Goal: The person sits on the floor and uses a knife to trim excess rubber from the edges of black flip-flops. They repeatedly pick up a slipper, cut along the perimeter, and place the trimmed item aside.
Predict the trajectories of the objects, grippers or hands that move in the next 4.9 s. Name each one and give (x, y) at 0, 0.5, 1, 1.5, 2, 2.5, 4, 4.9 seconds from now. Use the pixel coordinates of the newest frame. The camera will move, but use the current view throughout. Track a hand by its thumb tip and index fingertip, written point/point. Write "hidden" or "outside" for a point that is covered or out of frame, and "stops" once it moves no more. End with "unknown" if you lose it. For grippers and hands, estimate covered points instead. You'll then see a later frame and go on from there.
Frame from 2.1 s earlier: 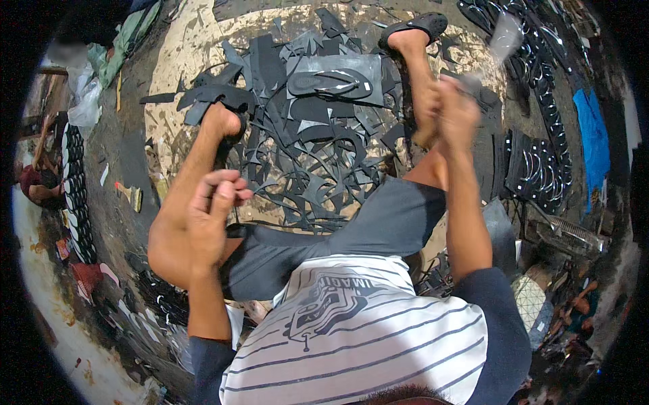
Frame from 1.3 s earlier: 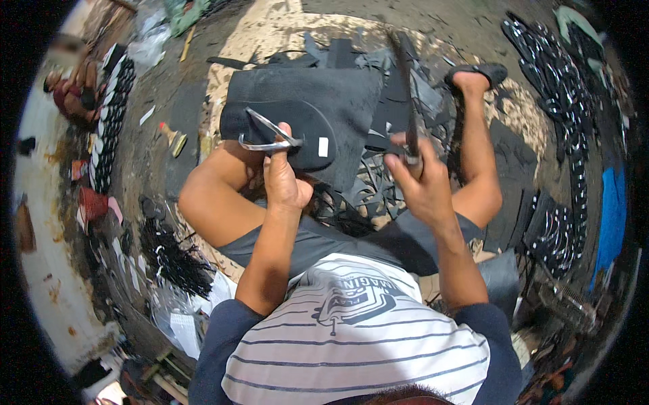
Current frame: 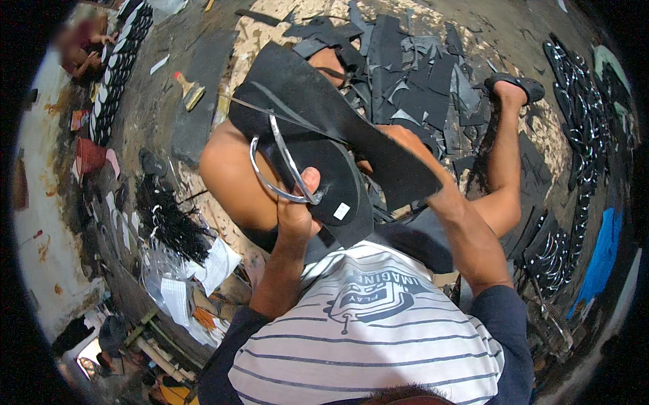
long knife with wooden handle: (309, 129) (247, 93) (385, 64) (354, 172) (321, 191) (415, 160) (331, 29) (346, 191)
black flip-flop with silver straps: (304, 167) (300, 165) (341, 167) (317, 222) (337, 238) (375, 227) (316, 148) (321, 218)
large black rubber offcut: (350, 116) (349, 108) (362, 99) (377, 89) stops
left hand: (309, 169)/(321, 160) (307, 178)/(311, 172) (316, 173)/(334, 159) (312, 164)/(327, 157) (356, 213)/(362, 208) (337, 228)/(360, 209) (343, 187)/(342, 170) (302, 164)/(310, 151)
right hand: (364, 169)/(354, 143) (298, 125)/(307, 111) (351, 110)/(356, 95) (387, 193)/(379, 175) (397, 197)/(372, 174) (431, 182)/(412, 150) (317, 51)/(321, 53) (367, 217)/(365, 194)

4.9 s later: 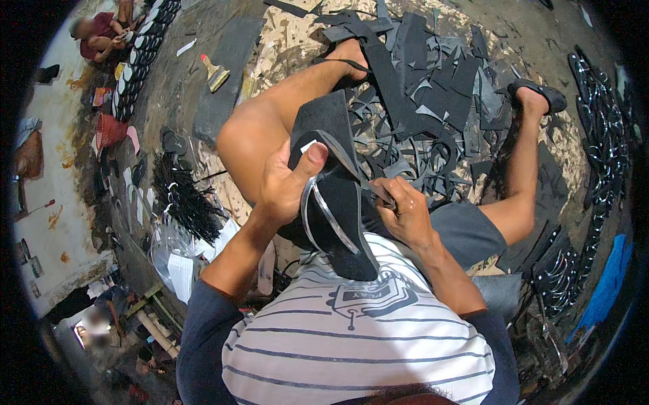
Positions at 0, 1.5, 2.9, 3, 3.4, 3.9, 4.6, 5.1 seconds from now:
long knife with wooden handle: (360, 180) (510, 74) (383, 118) (387, 111) (404, 127) (385, 102) (582, 230) (533, 241)
black flip-flop with silver straps: (333, 202) (380, 111) (333, 143) (334, 142) (351, 126) (358, 129) hidden hidden
left hand: (317, 145)/(327, 135) (226, 154)/(325, 92) (334, 144)/(360, 137) (332, 151)/(359, 146) (352, 126)/(359, 121) (359, 134)/(362, 108) (392, 127)/(392, 123) (385, 123)/(386, 127)
right hand: (379, 208)/(379, 185) (450, 114)/(447, 108) (381, 144)/(382, 121) (369, 122)/(372, 107) (385, 177)/(391, 162) (385, 128)/(385, 107) (584, 199)/(584, 198) (539, 270)/(528, 278)

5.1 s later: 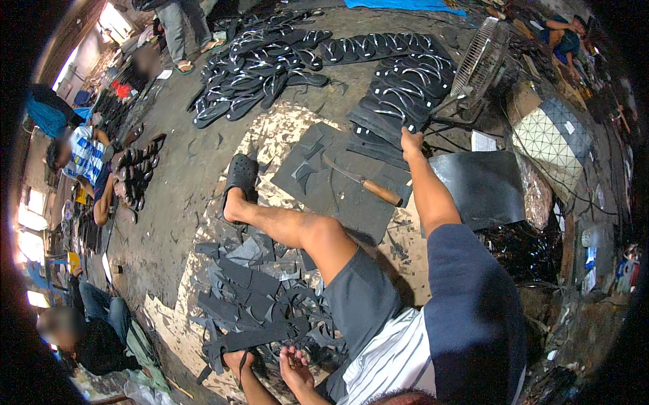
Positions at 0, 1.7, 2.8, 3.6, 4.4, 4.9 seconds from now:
rubber sheet with row of flip-flops: (404, 99) (142, 249) (235, 311) (234, 320) (230, 306) (243, 322)
left hand: (279, 355)/(286, 348) (248, 374)/(250, 351) (298, 354)/(268, 355) (314, 350)/(300, 348) (258, 322)/(257, 317) (270, 336)/(255, 331)
right hand: (404, 126)/(418, 132) (158, 219)/(175, 233) (308, 342)/(296, 338) (339, 338)/(305, 330) (304, 327)/(266, 324) (276, 328)/(277, 312)

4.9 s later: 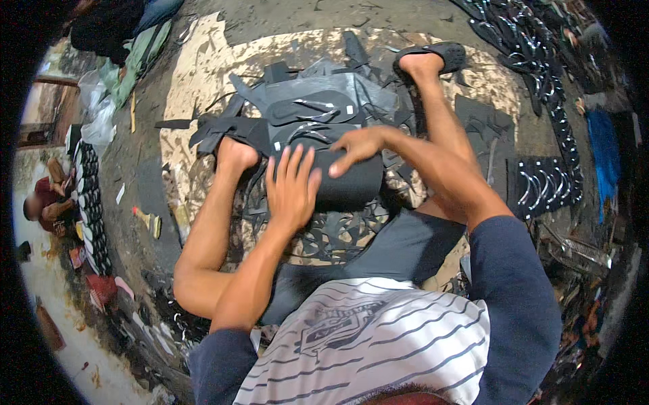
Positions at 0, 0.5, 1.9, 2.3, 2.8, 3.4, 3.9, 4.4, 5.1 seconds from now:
long knife with wooden handle: hidden hidden hidden (484, 188) (514, 222) (417, 249) hidden hidden (429, 223)
rubber sheet with row of flip-flops: (322, 142) (312, 108) (429, 111) (422, 143) (413, 156) (419, 159) (414, 161) (400, 159) (408, 139)
black flip-flop with silver straps: hidden hidden (362, 153) (362, 159) (364, 173) (367, 169) (367, 174) (342, 176) (337, 163)
dark grey rubber strip: hidden hidden hidden hidden hidden (320, 172) (320, 178) (295, 183) (271, 213)
left hand: (316, 179)/(310, 158) (295, 47)/(290, 45) (343, 185)/(342, 162) (346, 177)/(348, 166) (356, 214)/(347, 236) (352, 210)/(353, 230) (355, 221)/(355, 247) (328, 236)/(329, 255) (341, 160)/(338, 160)
right hand: (335, 180)/(335, 164) (303, 91)/(304, 75) (515, 152)/(510, 145) (474, 197)/(487, 194) (497, 228)/(495, 217) (391, 272)/(393, 249) (356, 241)/(361, 229) (312, 149)/(320, 146) (417, 238)/(418, 220)

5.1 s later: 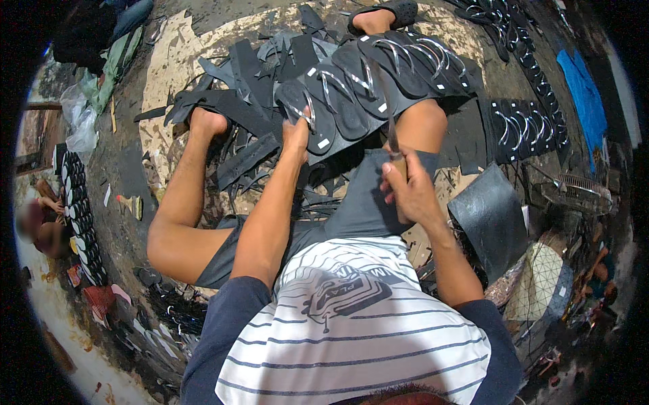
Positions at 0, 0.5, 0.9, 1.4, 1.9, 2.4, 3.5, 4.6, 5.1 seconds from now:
long knife with wooden handle: (392, 137) hidden hidden hidden (213, 120) (221, 190) (282, 156) (225, 155) (221, 170)
black flip-flop with silver straps: (306, 116) (297, 110) (281, 118) (272, 153) (233, 209) (236, 240) (192, 158) (194, 176) (203, 182)
left hand: (309, 111)/(308, 115) (290, 96)/(297, 98) (280, 107)/(284, 108) (263, 138)/(267, 135) (193, 176)/(213, 164) (217, 207)/(230, 193) (192, 143)/(213, 128) (208, 180)/(218, 166) (202, 184)/(218, 174)
right hand: (388, 165)/(389, 152) (347, 162)/(357, 157) (324, 146)/(322, 136) (271, 95)/(279, 85) (234, 182)/(234, 157) (270, 191)/(249, 175) (301, 170)/(296, 155) (246, 191)/(248, 174) (256, 178)/(243, 160)

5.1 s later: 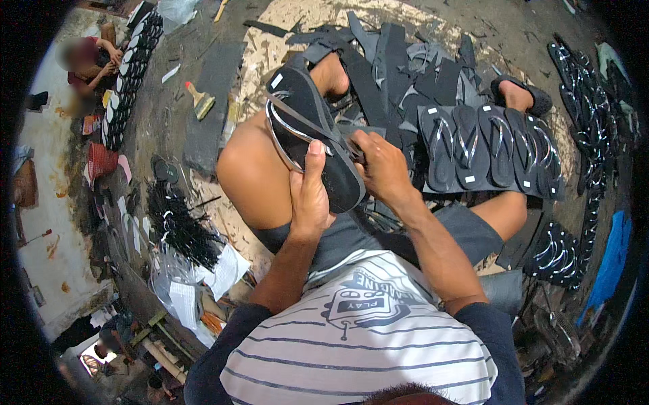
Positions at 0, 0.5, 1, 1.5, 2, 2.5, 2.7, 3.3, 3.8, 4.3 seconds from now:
long knife with wooden handle: (327, 135) (338, 50) (378, 169) (317, 166) (322, 178) (401, 157) (456, 82) (372, 143) (362, 78) (576, 177)
black flip-flop with silver straps: (314, 140) (310, 144) (330, 208) (332, 227) (330, 233) (361, 225) (341, 112) (317, 143) (308, 156) hidden
left hand: (315, 143)/(333, 141) (319, 160)/(315, 146) (308, 136)/(320, 135) (317, 172)/(324, 163) (337, 197)/(345, 187) (339, 205)/(353, 186) (230, 184)/(311, 130) (327, 143)/(347, 143) (311, 169)/(323, 154) (446, 163)/(427, 154)
right hand: (355, 164)/(356, 141) (319, 69)/(320, 68) (366, 198)/(371, 179) (363, 190)/(357, 165) (384, 193)/(370, 171) (416, 174)/(394, 156) (424, 160)/(419, 136) (392, 183)/(394, 161) (351, 134)/(355, 127) (569, 171)/(560, 157)

